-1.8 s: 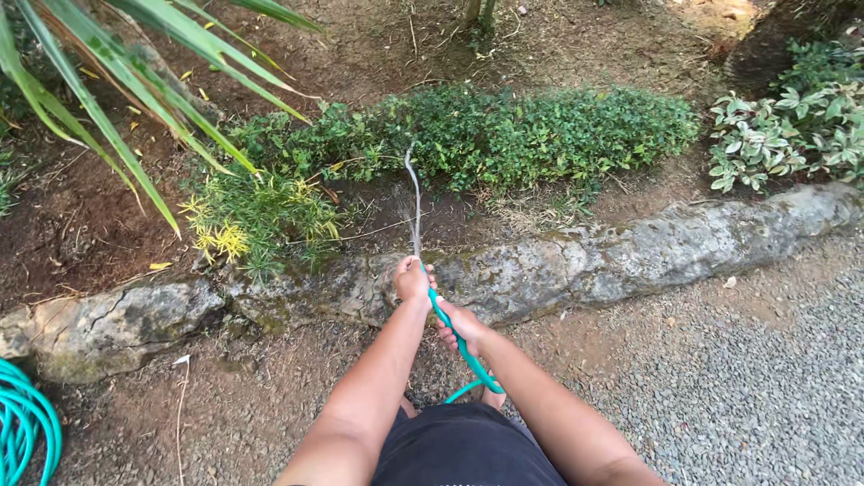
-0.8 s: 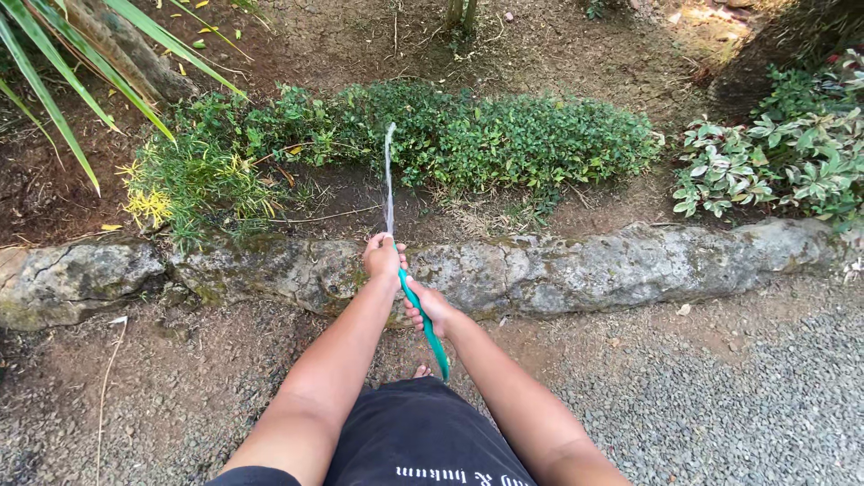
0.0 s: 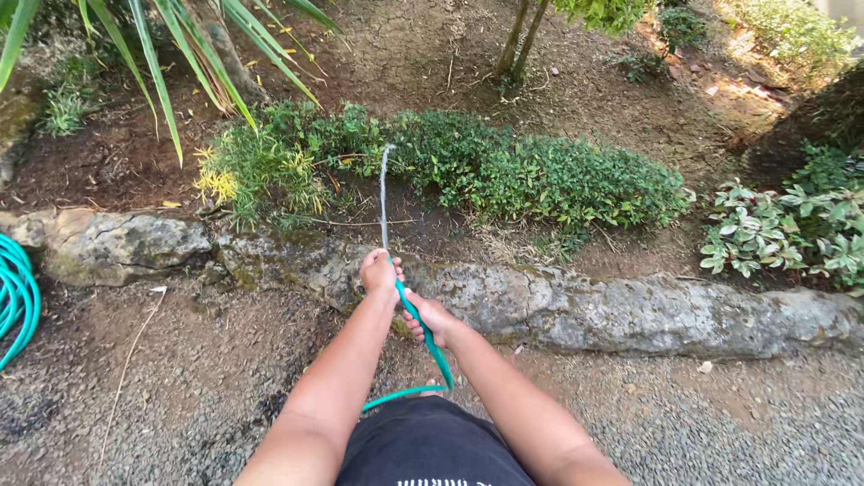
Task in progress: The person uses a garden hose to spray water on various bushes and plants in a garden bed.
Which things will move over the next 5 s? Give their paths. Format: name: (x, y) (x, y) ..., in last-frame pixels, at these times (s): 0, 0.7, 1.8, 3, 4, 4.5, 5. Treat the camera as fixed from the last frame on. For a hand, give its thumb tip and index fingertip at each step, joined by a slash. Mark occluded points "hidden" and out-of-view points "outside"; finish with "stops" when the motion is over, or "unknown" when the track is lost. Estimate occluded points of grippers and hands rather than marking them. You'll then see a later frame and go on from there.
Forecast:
green garden hose: (429, 340) (437, 377) (508, 376) (474, 376) (461, 326) (472, 324) (465, 344)
left hand: (383, 250)/(385, 249) (399, 273)/(402, 272) (466, 272)/(468, 272) (433, 280)/(436, 279) (405, 243)/(407, 241) (416, 241)/(418, 240) (398, 260)/(400, 258)
right hand: (406, 289)/(412, 316) (417, 320)/(420, 349) (496, 320)/(499, 349) (456, 325)/(460, 353) (433, 277)/(442, 303) (446, 275)/(454, 301) (433, 295)/(444, 321)

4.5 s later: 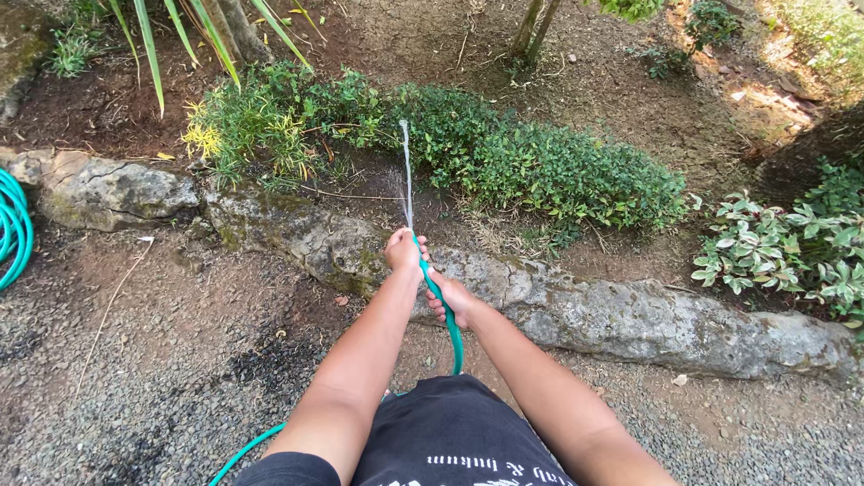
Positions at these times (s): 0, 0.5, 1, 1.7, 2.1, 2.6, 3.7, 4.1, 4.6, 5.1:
green garden hose: (451, 320) (441, 338) (438, 335) (481, 347) (515, 333) (536, 328) (524, 346) (512, 349) (513, 357) (536, 350)
left hand: (407, 230)/(410, 229) (387, 247)/(390, 245) (398, 240)/(401, 238) (472, 235)/(476, 232) (496, 228)/(498, 226) (501, 231)/(499, 228) (493, 243)/(495, 239) (482, 250)/(484, 249) (483, 258)/(485, 256) (503, 256)/(503, 252)
right hand: (430, 269)/(435, 296) (414, 287)/(422, 314) (417, 281)/(422, 310) (485, 281)/(479, 309) (517, 271)/(514, 298) (533, 272)/(533, 298) (520, 282)/(519, 310) (507, 290)/(507, 319) (506, 297)/(507, 325) (530, 295)/(532, 323)

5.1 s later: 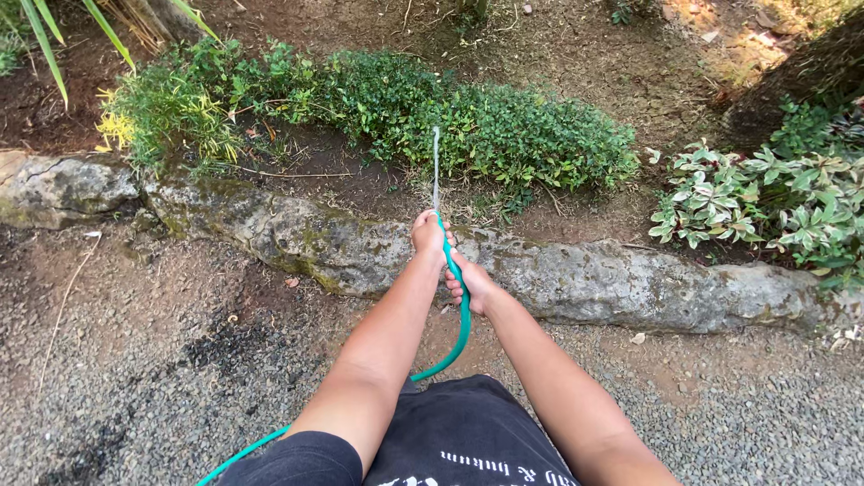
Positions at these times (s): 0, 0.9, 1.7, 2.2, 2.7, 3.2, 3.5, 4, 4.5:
green garden hose: (464, 304) (466, 290) (446, 303) (446, 309) (428, 316) (432, 339) (437, 342) (454, 319) (454, 285)
left hand: (433, 214)/(435, 209) (430, 197)/(433, 194) (414, 213)/(416, 210) (414, 219)/(417, 216) (399, 228)/(402, 225) (406, 251)/(408, 249) (409, 257)/(411, 255) (430, 235)/(432, 232) (438, 195)/(441, 194)
right hand: (453, 249)/(454, 277) (453, 234)/(454, 261) (432, 248)/(433, 275) (430, 254)/(431, 280) (411, 260)/(412, 286) (419, 280)/(417, 306) (423, 285)/(423, 309) (447, 263)/(445, 287) (455, 225)/(452, 249)

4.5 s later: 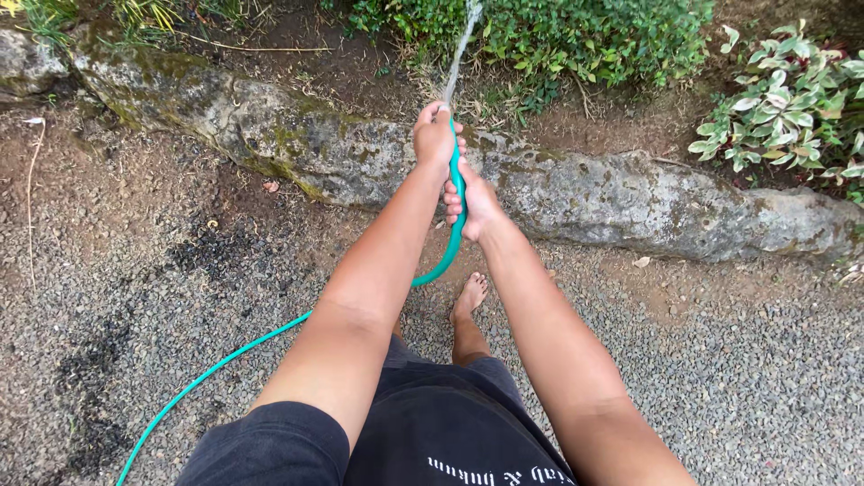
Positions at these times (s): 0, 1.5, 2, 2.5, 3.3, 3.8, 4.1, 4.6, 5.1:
green garden hose: (458, 227) (474, 275) (492, 291) (475, 302) (455, 300) (436, 295) (428, 292) stops
left hand: (444, 109)/(447, 106) (484, 172)/(486, 171) (489, 183)/(490, 180) (472, 198)/(472, 195) (455, 191)/(458, 189) (425, 188)/(428, 186) (404, 185)/(407, 183) (392, 185)/(395, 182) (400, 189)/(404, 187)
right hand: (463, 157)/(457, 189) (494, 218)/(484, 243) (510, 233)/(504, 262) (488, 249)/(483, 277) (469, 245)/(461, 275) (439, 241)/(434, 271) (425, 238)/(422, 268) stops

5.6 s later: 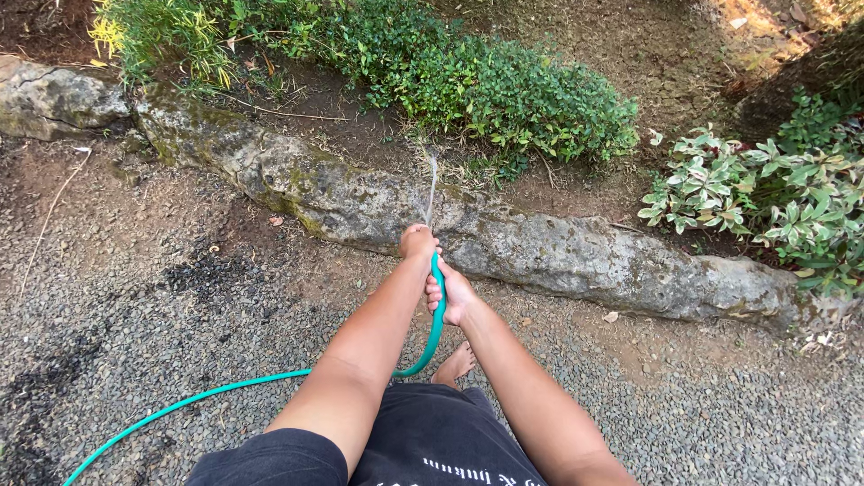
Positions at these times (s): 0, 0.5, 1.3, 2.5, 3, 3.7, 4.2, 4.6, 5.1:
green garden hose: (439, 315) (445, 329) (465, 334) (480, 307) (540, 328) (591, 335) (635, 334) (674, 334) (744, 322)
left hand: (426, 228)/(430, 228) (438, 239)/(441, 240) (437, 239)/(438, 238) (502, 200)/(503, 199) (554, 212)/(555, 210) (586, 233)/(588, 232) (628, 233)/(625, 231) (654, 234)/(651, 234) (710, 230)/(706, 229)
right hand: (440, 256)/(438, 281) (454, 269)/(449, 293) (465, 274)/(466, 300) (511, 253)/(497, 277) (574, 269)/(564, 297) (622, 282)/(618, 308) (667, 280)/(667, 305) (708, 278)/(714, 304) (771, 269)/(783, 295)

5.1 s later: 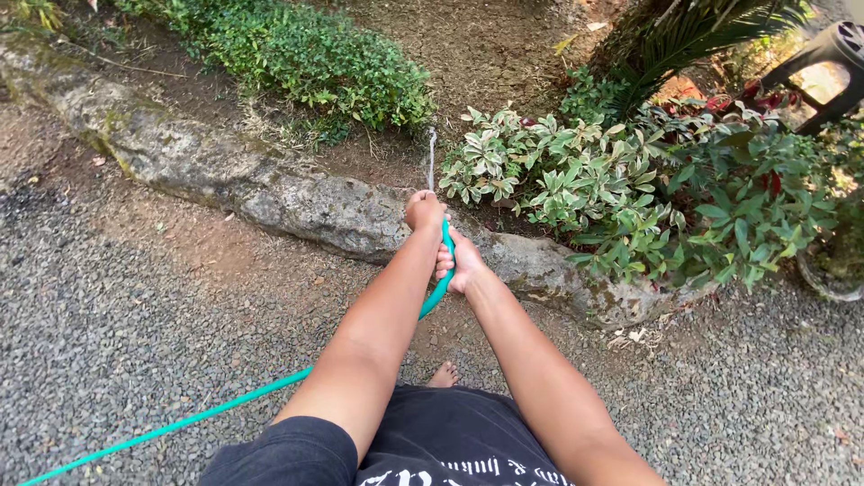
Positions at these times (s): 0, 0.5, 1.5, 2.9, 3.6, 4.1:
green garden hose: (444, 282) (423, 292) (395, 288) (401, 288) (351, 273) (348, 275)
left hand: (431, 193)/(434, 195) (416, 203)/(419, 204) (399, 200)/(402, 199) (391, 195)/(395, 194) (364, 182)/(370, 183) (361, 187)/(366, 187)
right hand: (451, 225)/(449, 247) (430, 233)/(428, 256) (403, 228)/(397, 250) (404, 229)/(401, 255) (360, 213)/(349, 234) (354, 214)/(344, 236)

